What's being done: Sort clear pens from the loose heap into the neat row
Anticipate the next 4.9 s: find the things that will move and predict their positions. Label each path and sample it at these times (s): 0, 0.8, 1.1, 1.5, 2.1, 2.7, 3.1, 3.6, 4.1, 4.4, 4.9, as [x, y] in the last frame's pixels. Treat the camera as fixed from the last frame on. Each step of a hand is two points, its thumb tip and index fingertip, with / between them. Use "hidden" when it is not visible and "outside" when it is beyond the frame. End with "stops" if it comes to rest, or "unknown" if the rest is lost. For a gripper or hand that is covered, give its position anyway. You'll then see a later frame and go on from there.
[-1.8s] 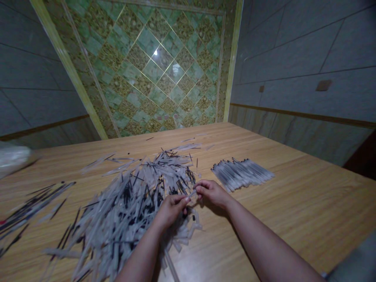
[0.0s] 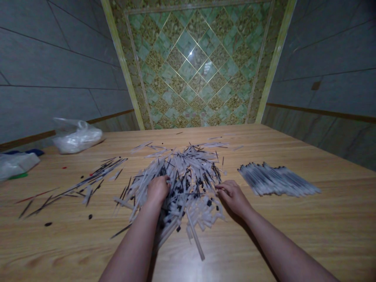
clear pen with black tip: hidden hidden [179, 164] [195, 183] [201, 193] [207, 196] [204, 179] [193, 172] [195, 171] [201, 172] [199, 174]
long translucent pen tube: [196, 237] [194, 201] [200, 203] [200, 203] hidden hidden hidden hidden hidden hidden hidden
left hand: [170, 185]/[170, 180] [180, 167]/[181, 162] [183, 162]/[181, 157] [195, 168]/[195, 170] [204, 177]/[207, 177] [213, 180]/[214, 182] [200, 172]/[199, 175] [187, 170]/[187, 172] [190, 169]/[189, 172] [197, 171]/[195, 172] [199, 172]/[199, 173]
right hand: [219, 190]/[214, 188] [200, 223]/[195, 215] [206, 204]/[200, 197] [230, 180]/[227, 177] [223, 184]/[224, 184] [225, 181]/[226, 183] [240, 168]/[239, 167] [238, 167]/[237, 167] [237, 167]/[236, 166] [234, 168]/[233, 167] [230, 176]/[229, 172]

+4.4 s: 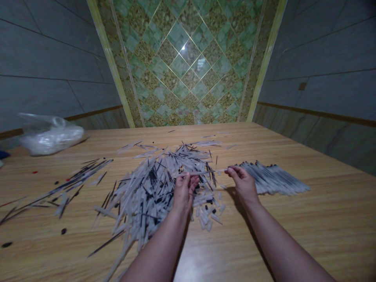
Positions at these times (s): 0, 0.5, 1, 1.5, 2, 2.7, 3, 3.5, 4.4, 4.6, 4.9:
clear pen with black tip: [194, 174] [192, 177] [190, 177] [187, 175] [188, 175] [193, 176] [196, 177] [199, 178] stops
left hand: [190, 173]/[188, 175] [192, 175]/[192, 175] [190, 175]/[190, 175] [187, 174]/[187, 174] [188, 174]/[187, 174] [194, 176]/[194, 175] [197, 176]/[196, 176] [199, 178]/[198, 176] [201, 179]/[200, 177] stops
right hand: [229, 170]/[228, 168] [225, 177]/[223, 173] [223, 187]/[223, 184] [216, 188]/[213, 186] [211, 202]/[208, 202] [217, 178]/[215, 177] [217, 178]/[215, 175] [216, 179]/[215, 175] [218, 179]/[216, 175] [221, 176]/[217, 182] [220, 177]/[217, 181]

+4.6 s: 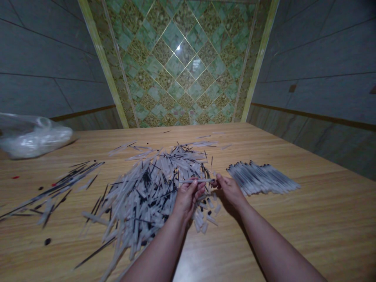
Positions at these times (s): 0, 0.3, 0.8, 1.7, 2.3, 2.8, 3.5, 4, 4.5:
clear pen with black tip: [198, 181] [197, 180] [197, 180] [197, 181] [197, 180] [182, 183] [185, 184] [188, 183] hidden
left hand: [197, 182]/[196, 179] [197, 182]/[196, 179] [198, 181]/[196, 178] [199, 182]/[197, 179] [198, 180]/[197, 178] [178, 173]/[181, 176] [185, 175]/[189, 173] [191, 176]/[192, 173] unknown
right hand: [216, 177]/[212, 183] [215, 178]/[212, 182] [215, 178]/[212, 179] [214, 180]/[212, 178] [215, 179]/[213, 182] [215, 182]/[212, 180] [211, 198]/[210, 201] [222, 185]/[219, 185] [220, 187]/[218, 186]

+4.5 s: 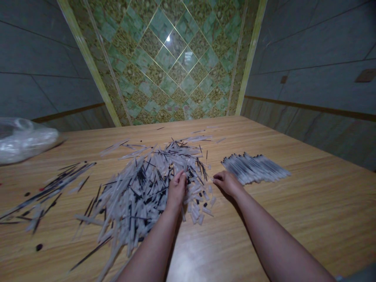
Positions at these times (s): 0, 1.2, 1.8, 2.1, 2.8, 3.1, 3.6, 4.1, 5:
clear pen with black tip: hidden [201, 181] [201, 181] [202, 181] [202, 183] [202, 175] [252, 150] [259, 162] hidden
right hand: [214, 180]/[213, 179] [215, 171]/[210, 168] [213, 174]/[208, 170] [211, 176]/[208, 174] [211, 175]/[207, 175] [215, 169]/[212, 167] [259, 154]/[260, 152] [256, 161]/[254, 158] [210, 175]/[205, 172]

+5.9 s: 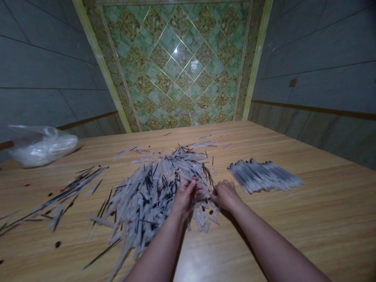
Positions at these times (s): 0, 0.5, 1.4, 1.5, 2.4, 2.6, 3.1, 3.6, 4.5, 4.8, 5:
clear pen barrel: [192, 186] [193, 185] [188, 179] [188, 178] [193, 180] [193, 179] [192, 177] [189, 176] [206, 184] stops
left hand: [197, 182]/[196, 180] [195, 179]/[197, 178] [190, 181]/[191, 176] [189, 181]/[191, 176] [194, 182]/[196, 175] [194, 182]/[196, 175] [193, 182]/[195, 174] [190, 181]/[191, 172] [200, 193]/[207, 181] stops
right hand: [212, 195]/[214, 197] [219, 183]/[221, 188] [225, 165]/[221, 166] [225, 165]/[221, 166] [218, 173]/[214, 165] [219, 187]/[218, 188] [218, 192]/[216, 189] [214, 192]/[211, 190] [221, 178]/[220, 176] stops

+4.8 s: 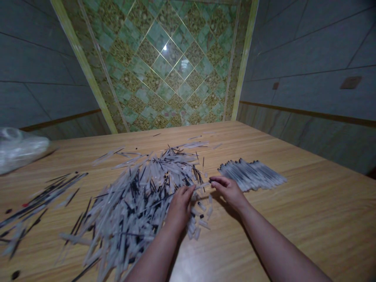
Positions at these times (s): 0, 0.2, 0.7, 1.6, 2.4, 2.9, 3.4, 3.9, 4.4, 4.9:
clear pen barrel: [197, 188] [198, 188] [197, 188] [196, 190] [194, 181] [192, 187] [190, 187] [191, 186] [192, 187] [180, 186]
left hand: [190, 200]/[197, 185] [189, 199]/[197, 186] [190, 197]/[196, 187] [192, 195]/[196, 189] [183, 186]/[172, 179] [186, 184]/[185, 186] [187, 184]/[184, 185] [187, 185]/[185, 184] [189, 186]/[187, 184] [179, 181]/[179, 181]
right hand: [212, 183]/[210, 179] [212, 184]/[209, 180] [212, 184]/[209, 180] [211, 186]/[208, 184] [210, 185]/[209, 181] [210, 183]/[204, 190] [210, 185]/[207, 188] [209, 187]/[207, 186] [211, 185]/[211, 191] [209, 188]/[207, 190]

